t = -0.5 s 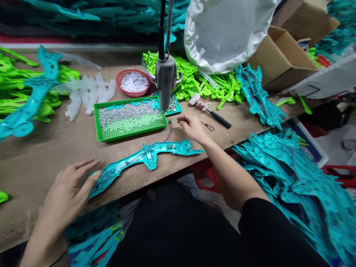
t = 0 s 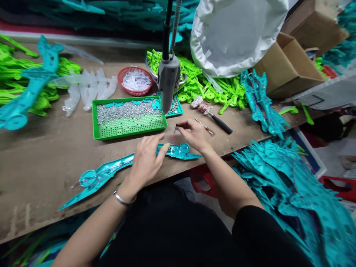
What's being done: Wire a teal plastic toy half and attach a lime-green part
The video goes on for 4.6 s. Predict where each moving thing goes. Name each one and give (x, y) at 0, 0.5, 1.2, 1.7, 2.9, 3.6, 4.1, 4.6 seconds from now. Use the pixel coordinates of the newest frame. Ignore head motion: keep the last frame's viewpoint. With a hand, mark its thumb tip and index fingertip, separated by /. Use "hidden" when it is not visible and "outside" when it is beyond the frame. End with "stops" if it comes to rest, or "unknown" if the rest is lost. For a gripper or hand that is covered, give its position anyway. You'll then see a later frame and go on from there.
thin red and blue LED wire: (172, 139) (179, 139) (182, 143) (178, 143) (148, 138) (189, 141) (179, 151) (164, 155)
left hand: (168, 145)/(167, 137) (178, 142)/(179, 144) (181, 145)/(182, 143) (165, 146)/(168, 137) (130, 162)/(131, 155) (134, 165)/(140, 159) (112, 189)/(120, 173) (79, 197)/(88, 188)
right hand: (177, 127)/(175, 126) (182, 142)/(178, 137) (184, 145)/(183, 141) (182, 131)/(182, 129) (116, 106)/(132, 105) (246, 108)/(249, 112) (240, 118)/(241, 124) (232, 119)/(234, 122)

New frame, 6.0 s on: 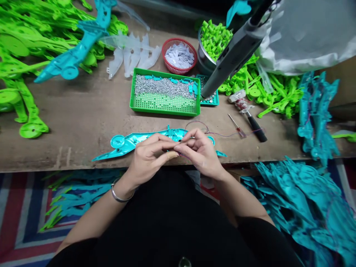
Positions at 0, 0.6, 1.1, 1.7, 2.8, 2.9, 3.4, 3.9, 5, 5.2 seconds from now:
thin red and blue LED wire: (179, 146) (177, 139) (179, 139) (176, 141) (174, 141) (174, 140) (168, 141) (166, 142) stops
left hand: (178, 153)/(181, 147) (172, 150)/(173, 134) (174, 152)/(170, 120) (175, 155)/(168, 133) (165, 140)/(167, 144) (164, 139)/(165, 142) (154, 143)/(153, 143) (148, 143)/(148, 142) (144, 149)/(144, 147) (143, 149)/(144, 147)
right hand: (175, 146)/(183, 141) (185, 139)/(180, 141) (185, 139)/(183, 145) (180, 140)/(178, 142) (181, 140)/(174, 142) (180, 141)/(174, 139) (176, 141)/(171, 140) (178, 143)/(168, 136) (173, 143)/(172, 138) (176, 138)/(173, 132)

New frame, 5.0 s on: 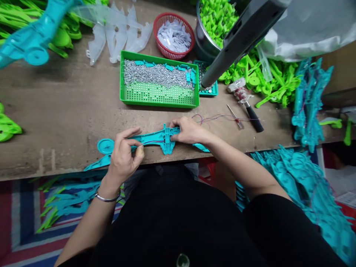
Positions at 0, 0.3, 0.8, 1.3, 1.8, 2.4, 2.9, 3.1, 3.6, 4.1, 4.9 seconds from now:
thin red and blue LED wire: (164, 141) (164, 139) (165, 133) (157, 136) (154, 137) (112, 137) (118, 111) (134, 108) (136, 116) (139, 119) (140, 118)
lime-green arm with disc: (4, 125) (4, 125) (4, 125) (4, 125) (4, 125) (4, 125) outside (20, 118) (33, 120) (62, 93) (62, 93)
left hand: (141, 147)/(141, 145) (140, 147)/(142, 146) (107, 146)/(106, 140) unknown
right hand: (172, 138)/(170, 133) (175, 133)/(171, 126) (199, 113)/(194, 113) (187, 123)/(182, 124) (185, 133)/(178, 128) (148, 139)/(131, 118) (120, 113)/(120, 114) (133, 109)/(134, 110) (136, 118)/(136, 118) (139, 119)/(140, 119) (141, 120)/(141, 119)

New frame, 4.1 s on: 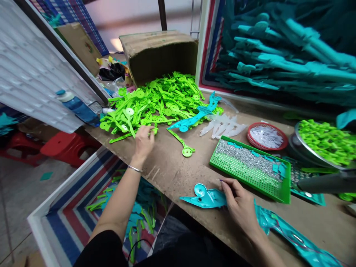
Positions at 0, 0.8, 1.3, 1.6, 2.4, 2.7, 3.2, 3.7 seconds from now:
thin red and blue LED wire: (221, 181) (220, 180) (222, 182) (225, 184) (223, 184) (208, 185) (195, 181) (198, 184)
lime-green arm with disc: hidden (142, 104) (179, 152) (189, 176) (190, 183) (191, 184) (189, 181) (189, 181)
left hand: (152, 131)/(156, 129) (149, 106)/(148, 103) (182, 151)/(174, 141) (191, 175)/(183, 165) (188, 183)/(182, 164) (192, 193)/(194, 177) (187, 179)/(187, 182) (195, 185)/(190, 191)
right hand: (223, 182)/(220, 181) (222, 182)/(219, 181) (223, 182)/(220, 181) (226, 185)/(222, 183) (225, 186)/(221, 184) (211, 185)/(206, 185) (198, 190)/(197, 171) (205, 184)/(200, 181)

